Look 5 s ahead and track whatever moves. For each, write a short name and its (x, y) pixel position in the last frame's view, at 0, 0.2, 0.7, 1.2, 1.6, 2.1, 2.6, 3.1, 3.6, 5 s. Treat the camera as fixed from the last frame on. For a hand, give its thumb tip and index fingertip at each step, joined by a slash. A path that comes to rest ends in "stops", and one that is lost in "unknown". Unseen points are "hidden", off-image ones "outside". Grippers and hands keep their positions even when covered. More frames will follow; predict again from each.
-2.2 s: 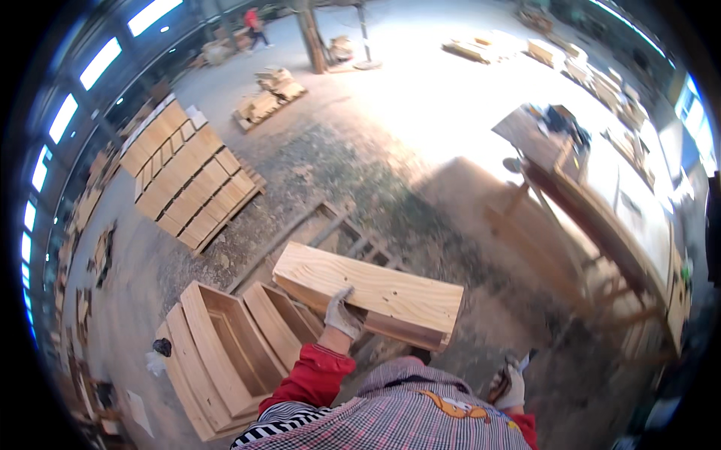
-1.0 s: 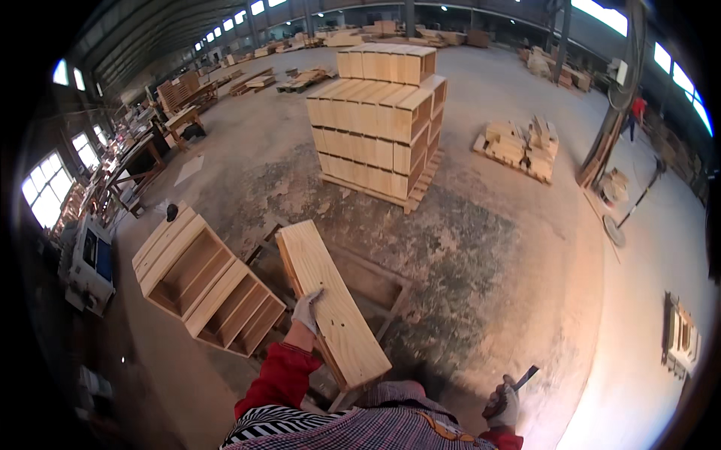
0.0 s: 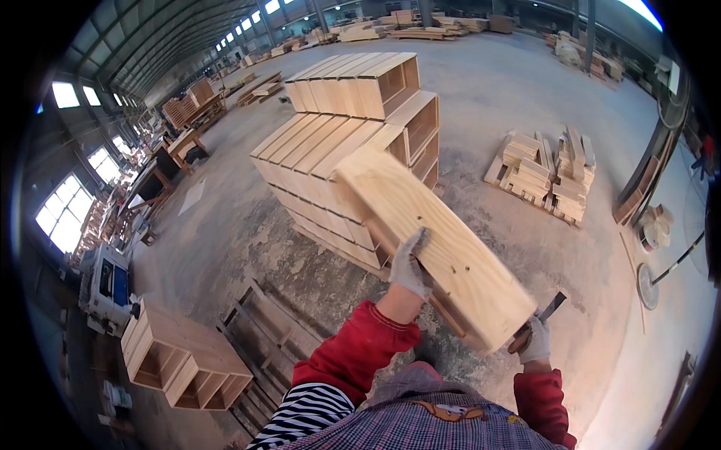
knotty pine drawer frame: (430, 245) (423, 209) (427, 121) (410, 98) (412, 88) (400, 94) (398, 99) (395, 106) (401, 100) (410, 66)
wood-handled putty knife: (539, 321) (543, 287) (538, 212) (506, 132) (491, 115) (479, 106) (470, 108) (457, 101) (444, 107) (461, 142)
left hand: (419, 232)/(423, 227) (428, 184)/(436, 182) (432, 95)/(439, 95) (415, 66)/(419, 69) (419, 61)/(421, 63) (406, 68)/(406, 70) (402, 69)/(402, 74) (410, 134)/(411, 139) (400, 131)/(396, 134) (441, 188)/(434, 199)
right hand: (530, 316)/(529, 308) (535, 280)/(534, 275) (533, 208)/(532, 205) (500, 130)/(498, 130) (485, 114)/(483, 114) (474, 106)/(471, 106) (467, 108)/(464, 109) (451, 101)/(450, 103) (436, 101)/(435, 104) (451, 140)/(452, 146)

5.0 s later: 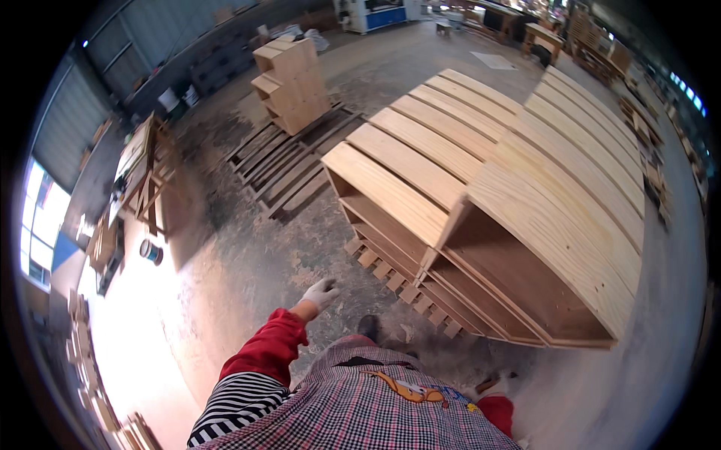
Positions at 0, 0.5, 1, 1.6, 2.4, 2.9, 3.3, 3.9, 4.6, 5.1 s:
wood-handled putty knife: (490, 384) (387, 281) (302, 213) (218, 170) (210, 127) (217, 118) (217, 102) (227, 77) (247, 90) (269, 101)
left hand: (337, 291)/(334, 280) (268, 344)/(271, 346) (210, 244)/(214, 243) (202, 293)/(204, 293) (178, 170)/(179, 170) (187, 134)/(189, 135) (197, 99)/(198, 100) (210, 97)/(210, 100) (240, 78)/(240, 79) (249, 67)/(251, 69)
right hand: (499, 370)/(490, 368) (376, 282)/(374, 282) (296, 206)/(298, 210) (214, 170)/(215, 173) (208, 125)/(208, 128) (214, 121)/(216, 118) (214, 103)/(216, 103) (226, 76)/(228, 77) (250, 88)/(249, 89) (273, 98)/(276, 98)

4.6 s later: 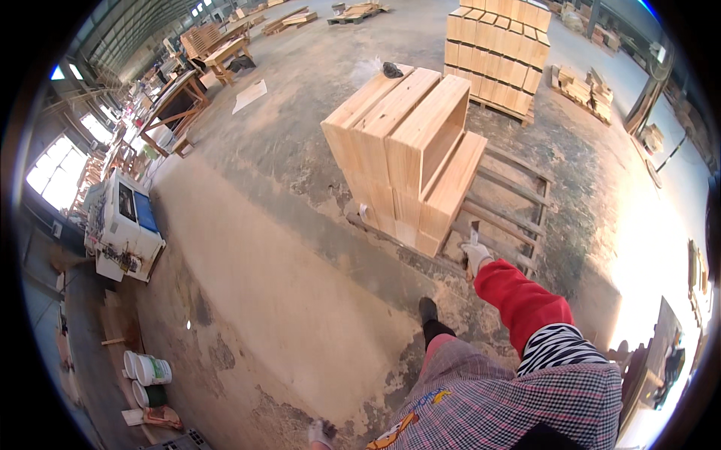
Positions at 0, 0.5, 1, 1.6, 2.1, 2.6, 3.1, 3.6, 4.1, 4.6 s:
pine drawer frame: (455, 180) (455, 180) (493, 173) (380, 32) (372, 65) (365, 24) (398, 50) (405, 57) stops
wood-handled putty knife: (472, 247) (469, 198) (547, 158) (398, 29) (351, 59) (495, 164) (495, 163) (482, 75) stops
left hand: (318, 418)/(321, 419) (325, 356)/(325, 355) (337, 232)/(339, 233) (361, 99)/(344, 77) (321, 96)/(315, 87) (334, 50)/(326, 21) (404, 65)/(418, 35) stops
right hand: (462, 245)/(461, 254) (462, 194)/(460, 187) (533, 154)/(531, 150) (383, 26)/(384, 25) (338, 56)/(340, 50) (497, 152)/(494, 148) (500, 154)/(501, 149) (483, 88)/(487, 71) stops

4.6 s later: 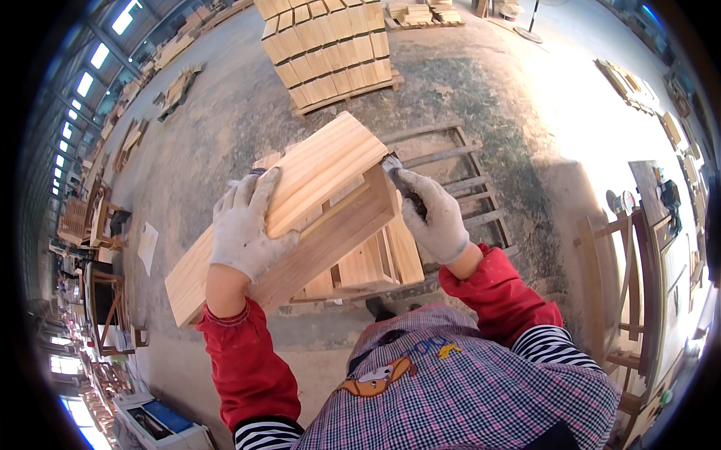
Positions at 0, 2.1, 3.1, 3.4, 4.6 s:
pine drawer frame: (291, 222) (311, 203) (309, 203) (307, 202) (270, 234)
wood-handled putty knife: (404, 186) (413, 224) (405, 221) (406, 218) (424, 224)
left hand: (293, 238)/(273, 170) (255, 183)/(257, 140) (250, 185)/(255, 141) (253, 182)/(255, 143) (276, 204)/(267, 154)
right hand: (413, 200)/(406, 172) (422, 233)/(415, 214) (411, 231)/(407, 215) (414, 229)/(408, 214) (429, 230)/(421, 213)

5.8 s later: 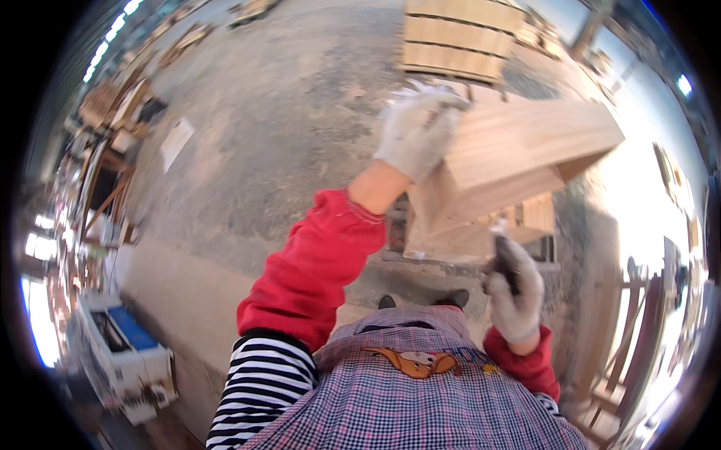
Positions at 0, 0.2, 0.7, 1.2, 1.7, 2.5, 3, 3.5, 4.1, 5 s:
pine drawer frame: (513, 157) (519, 166) (522, 166) (523, 164) (523, 166) (513, 176) (484, 165) (473, 159) (476, 160) (509, 163)
wood-handled putty knife: (504, 256) (474, 242) (455, 227) (451, 231) (463, 228) (443, 258) (435, 255) (427, 251) (425, 250) (460, 296)
left hand: (453, 116)/(462, 109) (443, 112)/(457, 111) (437, 111)/(449, 108) (436, 112)/(446, 109) (437, 114)/(451, 114) (438, 103)/(454, 103) (416, 79)/(426, 73) (399, 58)/(417, 63) (408, 72)/(421, 71) (410, 110)/(407, 89)
right hand: (499, 276)/(504, 242) (472, 263)/(481, 231) (452, 247)/(462, 217) (448, 248)/(455, 220) (461, 258)/(470, 223) (451, 275)/(449, 252) (435, 270)/(438, 251) (427, 262)/(430, 245) (426, 262)/(429, 246) (453, 307)/(463, 286)

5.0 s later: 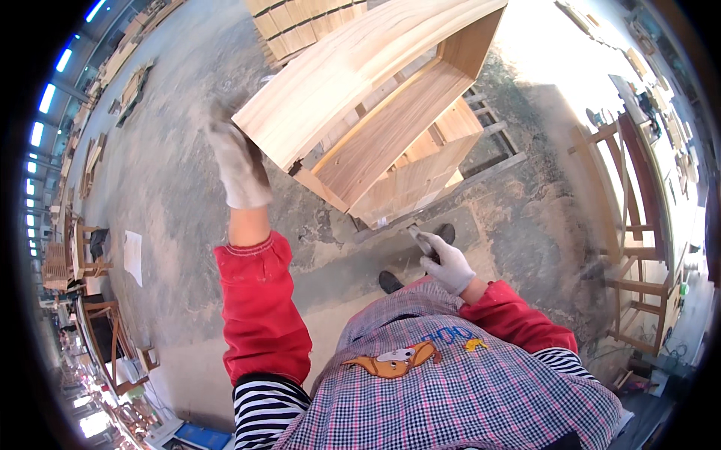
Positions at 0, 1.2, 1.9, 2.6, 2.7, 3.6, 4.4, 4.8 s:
pine drawer frame: (372, 96) (442, 105) (444, 80) (427, 77) (424, 79) (419, 79) (416, 87) (417, 91)
wood-handled putty knife: (426, 246) (501, 247) (551, 140) (543, 127) (528, 138) (559, 93) (622, 126) (593, 93)
left hand: (230, 124)/(233, 100) (491, 246)/(485, 227) (480, 191)/(482, 164) (461, 202)/(463, 169) (459, 204)/(462, 171) (446, 205)/(450, 167) (435, 209)/(435, 174) (430, 214)/(434, 174)
right hand: (425, 261)/(423, 235) (501, 234)/(500, 219) (565, 198)/(572, 129) (570, 191)/(564, 95) (549, 207)/(536, 103) (582, 142)/(577, 69) (632, 163)/(624, 104) (597, 136)/(597, 68)

